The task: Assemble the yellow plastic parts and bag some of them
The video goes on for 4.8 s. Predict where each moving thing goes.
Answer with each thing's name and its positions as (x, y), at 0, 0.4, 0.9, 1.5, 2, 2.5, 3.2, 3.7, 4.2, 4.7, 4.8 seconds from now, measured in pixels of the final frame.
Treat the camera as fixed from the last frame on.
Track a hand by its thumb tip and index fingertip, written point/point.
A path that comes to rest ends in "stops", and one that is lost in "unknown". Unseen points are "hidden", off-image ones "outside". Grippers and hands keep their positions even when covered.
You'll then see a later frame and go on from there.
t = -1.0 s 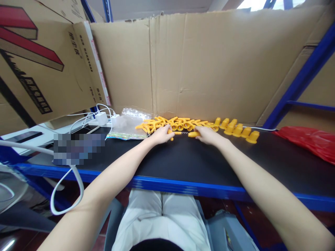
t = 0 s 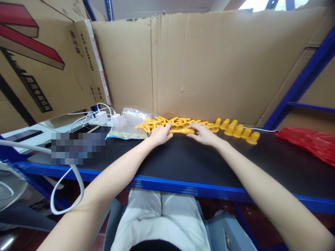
left hand: (171, 134)/(171, 128) (170, 135)/(169, 131) (168, 135)/(168, 131) (171, 135)/(170, 131) (172, 135)/(169, 132) (176, 135)/(170, 134) stops
right hand: (188, 135)/(186, 130) (188, 137)/(187, 127) (187, 128)/(189, 132) (191, 121)/(192, 136) (189, 129)/(190, 133) (189, 130)/(187, 127) (189, 128)/(188, 130) (190, 126)/(189, 133) (190, 128)/(189, 131) (192, 130)/(190, 126) (192, 129)/(191, 129)

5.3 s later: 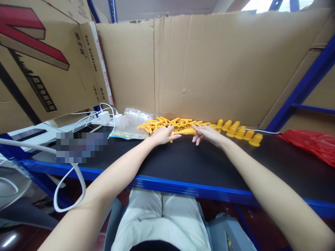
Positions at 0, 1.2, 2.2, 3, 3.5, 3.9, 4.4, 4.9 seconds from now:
yellow T-handle corkscrew: hidden hidden hidden (162, 135) (165, 134) (171, 137) stops
yellow plastic corkscrew sleeve: (256, 140) (256, 140) (256, 140) (252, 141) (249, 142) (228, 139) (199, 136) (195, 139)
left hand: (180, 136)/(172, 135) (180, 133)/(176, 124) (177, 136)/(173, 138) (162, 134)/(160, 133) (163, 135)/(164, 133) (169, 138)/(172, 136) (168, 140)/(170, 138) (168, 139)/(169, 137)
right hand: (192, 126)/(193, 134) (197, 123)/(196, 126) (202, 126)/(202, 120) (237, 123)/(244, 119) (243, 132)/(244, 132) unknown

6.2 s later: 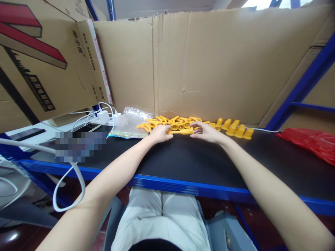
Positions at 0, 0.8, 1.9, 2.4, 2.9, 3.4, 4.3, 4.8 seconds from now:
yellow T-handle corkscrew: (173, 132) (174, 131) (174, 128) (174, 129) (174, 130) (175, 129) (183, 111) (180, 116)
yellow plastic corkscrew sleeve: (187, 131) (187, 131) (187, 128) (186, 129) (186, 130) (188, 128) (193, 115) hidden
left hand: (171, 135)/(171, 133) (171, 134)/(171, 132) (176, 131)/(172, 129) (176, 131)/(172, 130) (177, 132)/(172, 130) (175, 135)/(173, 129) (167, 134)/(167, 126) (167, 135)/(166, 130)
right hand: (190, 136)/(188, 127) (191, 130)/(193, 132) (189, 132)/(187, 126) (189, 130)/(188, 133) (189, 130)/(190, 130) (191, 127)/(192, 126) (190, 120)/(192, 113) (186, 123)/(181, 119)

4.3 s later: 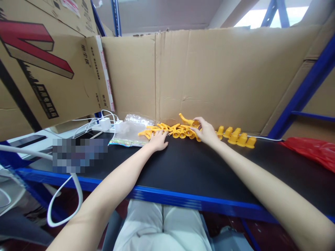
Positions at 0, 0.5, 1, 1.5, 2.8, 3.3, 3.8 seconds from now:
yellow T-handle corkscrew: (184, 119) (181, 123) (181, 125) (181, 125) hidden hidden hidden
yellow T-handle corkscrew: hidden hidden hidden hidden (163, 127) (169, 120) (159, 113)
left hand: (168, 141)/(168, 133) (168, 142)/(167, 137) (168, 141)/(168, 135) (170, 141)/(167, 140) (170, 137)/(171, 135) (168, 126)/(166, 127) (167, 120)/(163, 122)
right hand: (191, 128)/(193, 121) (187, 131)/(182, 126) (184, 136)/(181, 126) (185, 137)/(182, 127) (178, 137)/(176, 135) (180, 137)/(180, 135) (187, 127)/(186, 122)

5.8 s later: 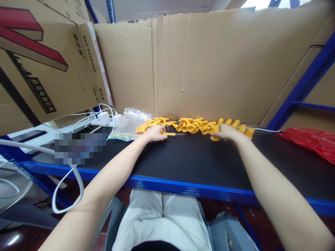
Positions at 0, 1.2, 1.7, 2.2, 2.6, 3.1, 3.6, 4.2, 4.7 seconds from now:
yellow plastic corkscrew sleeve: hidden (194, 131) (185, 133) (184, 132) stops

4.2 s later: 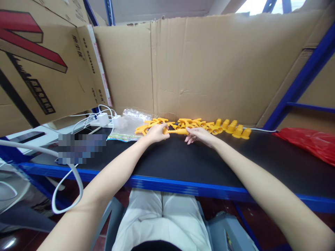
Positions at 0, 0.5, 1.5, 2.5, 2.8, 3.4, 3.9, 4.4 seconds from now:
yellow T-handle corkscrew: (170, 131) (169, 132) (170, 131) (173, 118) (174, 121) (176, 121) hidden hidden
yellow plastic corkscrew sleeve: (182, 131) (182, 131) (183, 130) (181, 124) hidden hidden hidden hidden
right hand: (185, 128)/(187, 135) (184, 133)/(183, 131) (187, 129)/(184, 130) (180, 124)/(177, 120) (179, 124)/(177, 123) (182, 127)/(176, 125) (172, 131)/(169, 126) (165, 127)/(168, 127)

